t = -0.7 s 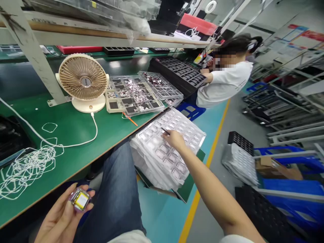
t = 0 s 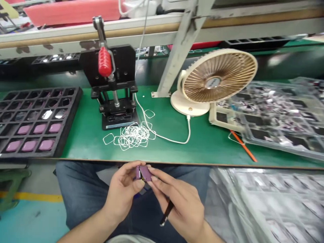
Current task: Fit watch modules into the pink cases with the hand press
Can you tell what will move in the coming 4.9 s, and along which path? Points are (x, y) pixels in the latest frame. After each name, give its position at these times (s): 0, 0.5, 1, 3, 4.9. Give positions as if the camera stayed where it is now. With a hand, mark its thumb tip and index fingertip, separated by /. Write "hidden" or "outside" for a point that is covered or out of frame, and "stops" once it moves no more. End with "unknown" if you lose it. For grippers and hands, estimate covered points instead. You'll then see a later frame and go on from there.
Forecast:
black tweezers: (167, 213) (163, 208) (156, 215) (110, 1) outside
red-handled press lever: (104, 61) (104, 61) (104, 61) outside hidden
pink watch body with module: (139, 173) (134, 176) (134, 177) (117, 125) hidden
pink watch back cover: (146, 173) (139, 175) (137, 177) (116, 124) hidden
left hand: (144, 182)/(139, 164) (136, 189)/(133, 167) (135, 188)/(132, 166) (118, 124)/(120, 124) unknown
right hand: (153, 182)/(150, 179) (145, 184)/(140, 179) (145, 188)/(137, 182) outside outside/(8, 130)

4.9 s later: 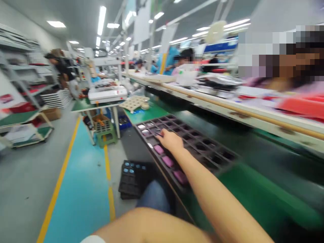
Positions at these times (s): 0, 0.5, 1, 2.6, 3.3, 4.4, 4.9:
black tweezers: (158, 134) (263, 150) hidden hidden hidden hidden hidden
pink watch body with module: hidden hidden hidden (160, 141) outside outside outside

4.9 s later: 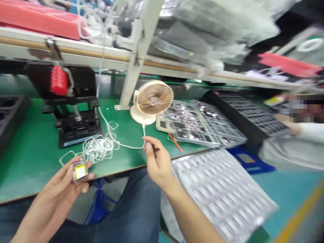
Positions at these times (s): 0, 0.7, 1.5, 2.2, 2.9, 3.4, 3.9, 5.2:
black tweezers: (154, 147) (181, 112) (125, 177) (117, 177) (166, 200) (218, 173) hidden (130, 213)
pink watch body with module: (80, 171) (99, 178) (101, 171) (93, 177) (112, 186) (135, 199) (138, 196) (109, 193)
left hand: (80, 166)/(82, 155) (97, 169)/(99, 164) (96, 176)/(95, 163) (92, 187)/(86, 175) (109, 182)/(105, 171) (136, 193)/(131, 183) (138, 191)/(138, 181) (111, 203)/(109, 181)
right hand: (151, 142)/(144, 138) (178, 115)/(182, 114) (110, 177)/(111, 178) (101, 178)/(104, 181) (159, 187)/(155, 195) (211, 175)/(215, 175) unknown

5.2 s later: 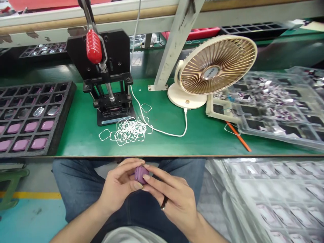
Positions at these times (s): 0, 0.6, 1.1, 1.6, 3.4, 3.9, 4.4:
black tweezers: (164, 202) (158, 192) hidden hidden hidden outside hidden
red-handled press lever: (94, 47) (94, 47) (94, 47) (97, 57) outside outside outside
pink watch body with module: hidden hidden hidden hidden (54, 131) (16, 141) outside
pink watch body with module: (140, 175) (136, 173) (135, 173) (116, 120) hidden hidden hidden
pink watch back cover: hidden hidden hidden hidden (52, 130) (15, 140) outside
pink watch back cover: (143, 175) (138, 173) (136, 171) (116, 120) hidden hidden hidden
left hand: (142, 185)/(140, 164) (135, 171)/(133, 160) (134, 178)/(133, 161) (117, 121)/(119, 118) unknown
right hand: (148, 183)/(143, 176) (141, 180)/(142, 171) (136, 171)/(145, 183) (93, 65)/(80, 36) (57, 134)/(54, 126) outside unknown

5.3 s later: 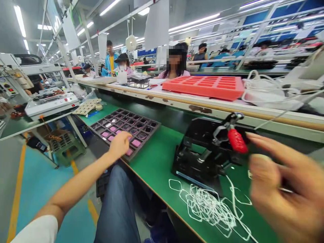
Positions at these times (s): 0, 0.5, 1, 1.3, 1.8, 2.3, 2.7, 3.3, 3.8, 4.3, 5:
pink watch body with module: hidden hidden (123, 135) (191, 222) (199, 239) (195, 237) (188, 208) (194, 193) (200, 227) outside outside
left hand: (127, 138)/(132, 138) (120, 121)/(117, 117) (124, 137)/(129, 132) (191, 218)/(199, 211) (195, 235)/(199, 219) (193, 234)/(196, 219) (189, 204)/(186, 195) (193, 188)/(190, 182) (200, 219)/(198, 213) (217, 239)/(209, 231) (215, 240)/(210, 234)

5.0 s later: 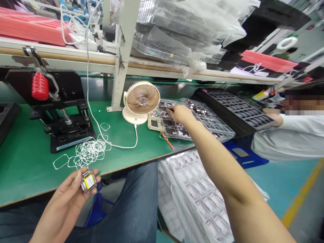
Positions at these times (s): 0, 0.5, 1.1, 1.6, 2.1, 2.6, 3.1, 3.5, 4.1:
black tweezers: (170, 109) (123, 177) (97, 180) (100, 178) (200, 182) (183, 160) (162, 201) (114, 218) (106, 217)
pink watch body with module: (89, 180) (86, 168) (69, 174) (75, 176) (103, 193) (126, 208) (121, 193) (92, 197) (80, 200)
pink watch back cover: hidden hidden hidden hidden hidden hidden (145, 183) (97, 195) (86, 198)
left hand: (82, 173)/(86, 169) (78, 163)/(83, 159) (63, 179)/(63, 171) (66, 183)/(67, 170) unknown
right hand: (167, 111)/(169, 112) (113, 167)/(106, 168) (82, 176)/(78, 177) (80, 181)/(83, 176) (190, 176)/(188, 183) (179, 161)/(182, 161) (153, 186)/(154, 184) (103, 203)/(100, 197) (95, 203)/(89, 200)

